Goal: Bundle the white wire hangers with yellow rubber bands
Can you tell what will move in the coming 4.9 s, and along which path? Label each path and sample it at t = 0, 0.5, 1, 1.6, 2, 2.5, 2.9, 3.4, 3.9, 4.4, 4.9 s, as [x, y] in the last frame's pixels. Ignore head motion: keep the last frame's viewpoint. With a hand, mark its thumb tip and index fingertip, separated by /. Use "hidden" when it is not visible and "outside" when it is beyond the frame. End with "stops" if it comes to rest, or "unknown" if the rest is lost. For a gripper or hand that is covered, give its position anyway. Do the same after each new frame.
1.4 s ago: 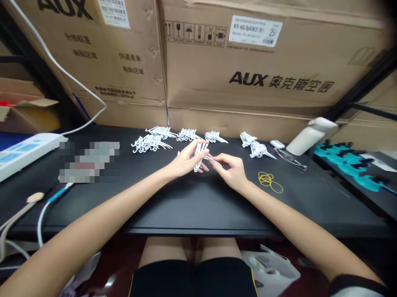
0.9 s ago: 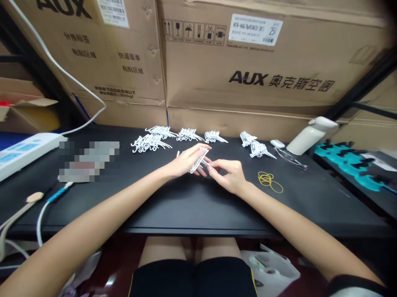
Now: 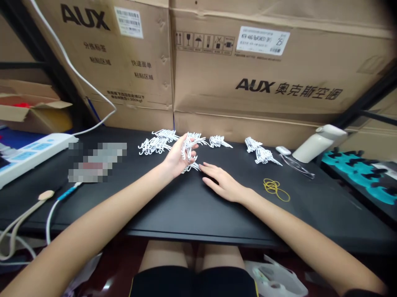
bunch of white wire hangers: [187, 148] [189, 151] [196, 154] [203, 162] [202, 159] [203, 161] [202, 161] [199, 158] [202, 162] [203, 164] [206, 165]
white wire hanger: hidden [211, 165] [232, 168] [220, 157] [216, 159] [208, 162] [207, 162] [211, 156] [209, 161] [206, 166] [207, 168]
left hand: [190, 134]/[194, 140] [193, 135]/[196, 139] [205, 143]/[203, 147] [210, 152]/[210, 155] [211, 152]/[210, 149] [212, 154]/[210, 156] [212, 153]/[210, 155] [207, 147]/[205, 151] [211, 151]/[210, 157] [213, 153]/[211, 152] [214, 154]/[212, 155]
right hand: [206, 179]/[198, 167] [220, 168]/[218, 166] [239, 171]/[236, 172] [227, 165]/[224, 164] [225, 164]/[222, 164] [219, 166]/[215, 166] [217, 168]/[217, 165] [220, 164]/[220, 162] [219, 165]/[220, 163] [215, 168]/[215, 167] [215, 171]/[211, 171]

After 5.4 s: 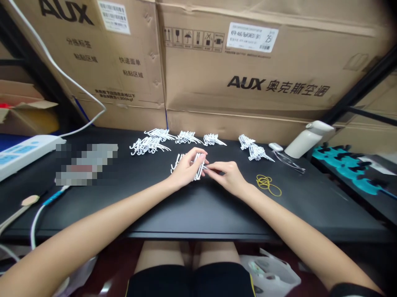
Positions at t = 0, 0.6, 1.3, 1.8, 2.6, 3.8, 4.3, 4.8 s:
bunch of white wire hangers: [199, 166] [201, 166] [183, 149] [185, 151] [190, 155] [196, 162] [195, 164] [197, 169]
white wire hanger: hidden hidden hidden [208, 169] [213, 157] [200, 161] [198, 165] [202, 169]
left hand: [207, 156]/[207, 155] [205, 155]/[211, 155] [183, 135]/[186, 137] [186, 138]/[189, 139] [194, 144]/[197, 144] [203, 152]/[203, 151] [203, 151]/[205, 152] [207, 156]/[207, 156]
right hand: [206, 171]/[202, 172] [209, 171]/[206, 174] [204, 175]/[198, 162] [219, 167]/[214, 169] [223, 163]/[222, 160] [211, 164]/[213, 163] [209, 167]/[211, 165] [206, 173]/[206, 171]

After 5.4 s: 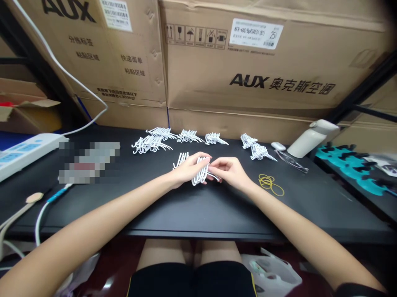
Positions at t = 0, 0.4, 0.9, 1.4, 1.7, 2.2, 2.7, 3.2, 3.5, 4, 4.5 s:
bunch of white wire hangers: [200, 171] [200, 170] [184, 148] [190, 155] [196, 161] [199, 161] [199, 163] [200, 166] [200, 169] [199, 172] [199, 172]
white wire hanger: hidden hidden hidden [209, 164] [216, 149] [211, 158] [203, 164] hidden hidden hidden hidden
left hand: [212, 159]/[213, 159] [215, 161]/[212, 158] [182, 129]/[187, 136] [196, 139]/[196, 142] [204, 150]/[204, 149] [206, 153]/[206, 151] [206, 153]/[206, 152] [210, 157]/[208, 154] [213, 160]/[209, 156] [214, 163]/[213, 162] [213, 160]/[212, 164]
right hand: [208, 169]/[209, 171] [209, 167]/[208, 168] [200, 185]/[198, 158] [218, 166]/[215, 166] [223, 155]/[222, 156] [220, 161]/[218, 162] [212, 167]/[211, 168] [205, 175]/[203, 169] [208, 175]/[206, 176] stops

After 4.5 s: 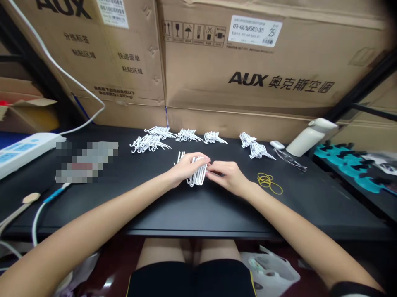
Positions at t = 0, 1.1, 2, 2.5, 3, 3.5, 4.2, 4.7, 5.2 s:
bunch of white wire hangers: [198, 172] [199, 169] [203, 165] [204, 163] [188, 145] [185, 147] [188, 149] [197, 155] [201, 157]
white wire hanger: hidden hidden hidden hidden hidden hidden [221, 159] [221, 153] [213, 158]
left hand: [212, 159]/[211, 163] [213, 155]/[210, 158] [212, 157]/[209, 165] [214, 166]/[207, 166] [198, 140]/[196, 147] [189, 134]/[191, 140] [197, 140]/[196, 146] [208, 154]/[204, 155] [210, 159]/[207, 156]
right hand: [207, 174]/[206, 176] [208, 172]/[206, 173] [211, 169]/[210, 172] [211, 168]/[209, 172] [213, 161]/[214, 144] [200, 176]/[197, 163] [229, 165]/[227, 167] [229, 160]/[229, 160] [222, 164]/[219, 165]

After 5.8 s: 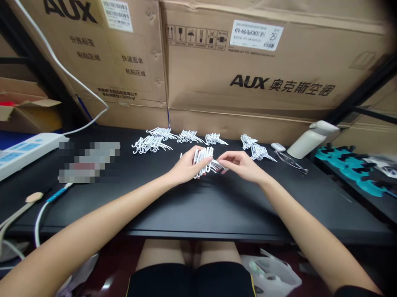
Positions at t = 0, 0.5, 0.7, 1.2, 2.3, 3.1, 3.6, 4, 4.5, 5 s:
bunch of white wire hangers: [202, 161] [204, 165] [204, 166] [202, 164] [202, 164] [184, 150] [189, 153] [193, 155] [195, 157] [199, 160]
white wire hanger: hidden hidden hidden hidden hidden [189, 166] [207, 166] [216, 159] [213, 156] [208, 159]
left hand: [214, 160]/[209, 156] [212, 153]/[211, 160] [212, 153]/[210, 161] [210, 154]/[211, 156] [214, 162]/[212, 152] [193, 139]/[195, 139] [201, 145]/[201, 144] [207, 151]/[204, 148] [209, 154]/[206, 149] [209, 158]/[206, 150]
right hand: [218, 164]/[216, 165] [214, 169]/[211, 168] [214, 168]/[212, 168] [216, 168]/[208, 164] [215, 168]/[207, 165] [202, 183]/[198, 160] [220, 167]/[216, 167] [228, 163]/[225, 164] [224, 160]/[220, 161] [221, 163]/[215, 164]

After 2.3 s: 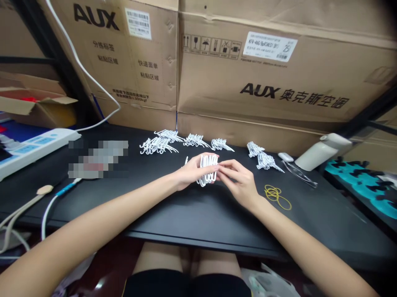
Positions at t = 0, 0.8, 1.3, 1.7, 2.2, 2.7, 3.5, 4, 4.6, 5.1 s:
bunch of white wire hangers: [208, 169] [190, 153] [195, 156] [200, 160] [202, 161] [205, 164] [208, 171] [198, 157] [191, 153] [199, 158]
white wire hanger: hidden [194, 170] [212, 171] [222, 165] [220, 161] [215, 164] hidden hidden hidden hidden
white wire hanger: hidden hidden hidden hidden hidden hidden hidden hidden [198, 167] [220, 163]
left hand: [221, 168]/[219, 158] [201, 143]/[202, 143] [208, 149]/[208, 149] [214, 156]/[211, 153] [216, 160]/[212, 154] [216, 163]/[213, 155] [220, 170]/[217, 161] [213, 153]/[211, 150] [200, 143]/[199, 143] [212, 156]/[209, 150]
right hand: [221, 174]/[214, 170] [207, 189]/[204, 165] [226, 173]/[221, 173] [234, 169]/[231, 171] [231, 167]/[226, 168] [227, 169]/[221, 170] [219, 177]/[215, 173] [226, 166]/[219, 162] [211, 180]/[207, 172] [227, 169]/[227, 170]

